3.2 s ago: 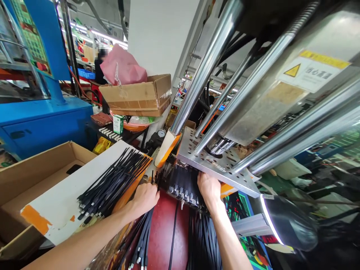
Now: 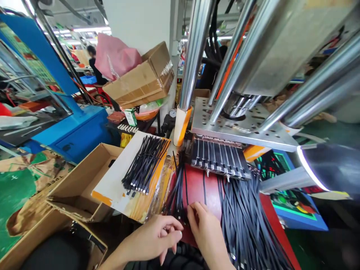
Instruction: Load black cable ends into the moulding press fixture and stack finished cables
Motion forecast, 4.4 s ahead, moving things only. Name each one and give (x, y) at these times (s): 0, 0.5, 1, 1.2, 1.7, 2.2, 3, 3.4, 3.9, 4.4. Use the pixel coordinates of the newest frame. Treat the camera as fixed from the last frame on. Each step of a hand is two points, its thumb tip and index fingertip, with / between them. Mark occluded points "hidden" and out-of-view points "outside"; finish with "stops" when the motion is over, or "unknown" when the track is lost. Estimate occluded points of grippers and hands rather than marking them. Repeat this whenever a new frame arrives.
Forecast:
flat black cable: (186, 187) (187, 196) (195, 216) (204, 212) (203, 218) (204, 226) (192, 190) (183, 174) hidden hidden
flat black cable: (204, 190) (204, 205) (201, 212) (211, 210) (210, 218) (216, 221) (198, 194) (203, 156) (201, 150) hidden
left hand: (181, 227)/(183, 226) (195, 221)/(191, 235) (205, 235)/(204, 255) (209, 263)/outside (217, 208)/(214, 210) (222, 205)/(220, 208) (207, 156)/(203, 160) (196, 143)/(199, 139) (198, 172)/(203, 160) (206, 179)/(206, 159)
right hand: (188, 209)/(187, 218) (212, 234)/(208, 238) outside/(202, 253) (210, 219)/(201, 220) (204, 222)/(206, 237) (211, 224)/(205, 216) (190, 219)/(197, 229) (203, 145)/(211, 154) (201, 143)/(203, 147) (213, 157)/(202, 151)

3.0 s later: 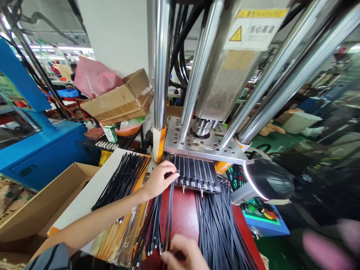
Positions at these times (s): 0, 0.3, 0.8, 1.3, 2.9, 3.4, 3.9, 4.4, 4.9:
flat black cable: (168, 210) (161, 192) hidden hidden hidden hidden hidden hidden hidden
flat black cable: (172, 214) (178, 172) (177, 166) hidden hidden hidden hidden hidden hidden
flat black cable: hidden hidden hidden hidden (145, 216) (139, 232) (186, 233) (183, 251) (183, 251)
flat black cable: hidden hidden hidden hidden hidden hidden (188, 230) (185, 249) (188, 252)
left hand: (178, 173)/(176, 177) (171, 160)/(174, 155) (173, 189)/(178, 176) (180, 197)/(181, 175) (158, 203)/(149, 207) (161, 211)/(154, 222) outside (195, 231)/(195, 233) (195, 236)/(191, 234)
right hand: (162, 246)/(171, 256) (176, 162)/(184, 170) (175, 160)/(178, 163) (186, 173)/(178, 167) unknown

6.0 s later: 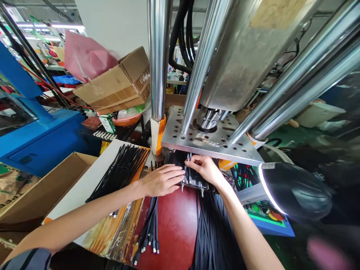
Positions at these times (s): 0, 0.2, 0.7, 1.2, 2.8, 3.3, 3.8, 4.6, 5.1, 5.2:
flat black cable: hidden hidden hidden hidden (183, 240) (183, 252) (186, 268) (194, 172) hidden hidden
flat black cable: hidden hidden hidden hidden (187, 241) (186, 253) (202, 256) (207, 214) (203, 172) (204, 173)
left hand: (178, 186)/(186, 179) (181, 184)/(186, 178) (189, 195)/(192, 178) (189, 169)/(191, 158) outside (192, 241)/(193, 235) (197, 243)/(199, 248) (195, 162)/(193, 168) (193, 192)/(200, 182) (195, 192)/(201, 180)
right hand: (185, 161)/(191, 168) (185, 160)/(188, 166) (191, 162)/(190, 159) (195, 160)/(190, 154) unknown

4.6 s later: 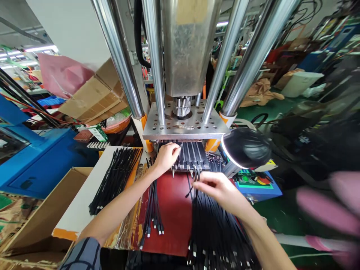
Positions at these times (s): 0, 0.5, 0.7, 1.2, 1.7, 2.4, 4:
flat black cable: (192, 187) (188, 155) (189, 156) (190, 153) hidden hidden hidden
left hand: (180, 149)/(179, 154) (183, 174)/(187, 164) (185, 174)/(189, 163) (186, 172)/(188, 162) (193, 175)/(192, 158) (185, 152)/(186, 151) unknown
right hand: (192, 185)/(201, 195) (184, 149)/(192, 155) (186, 148)/(190, 154) (188, 149)/(188, 152) (198, 159)/(190, 156) unknown

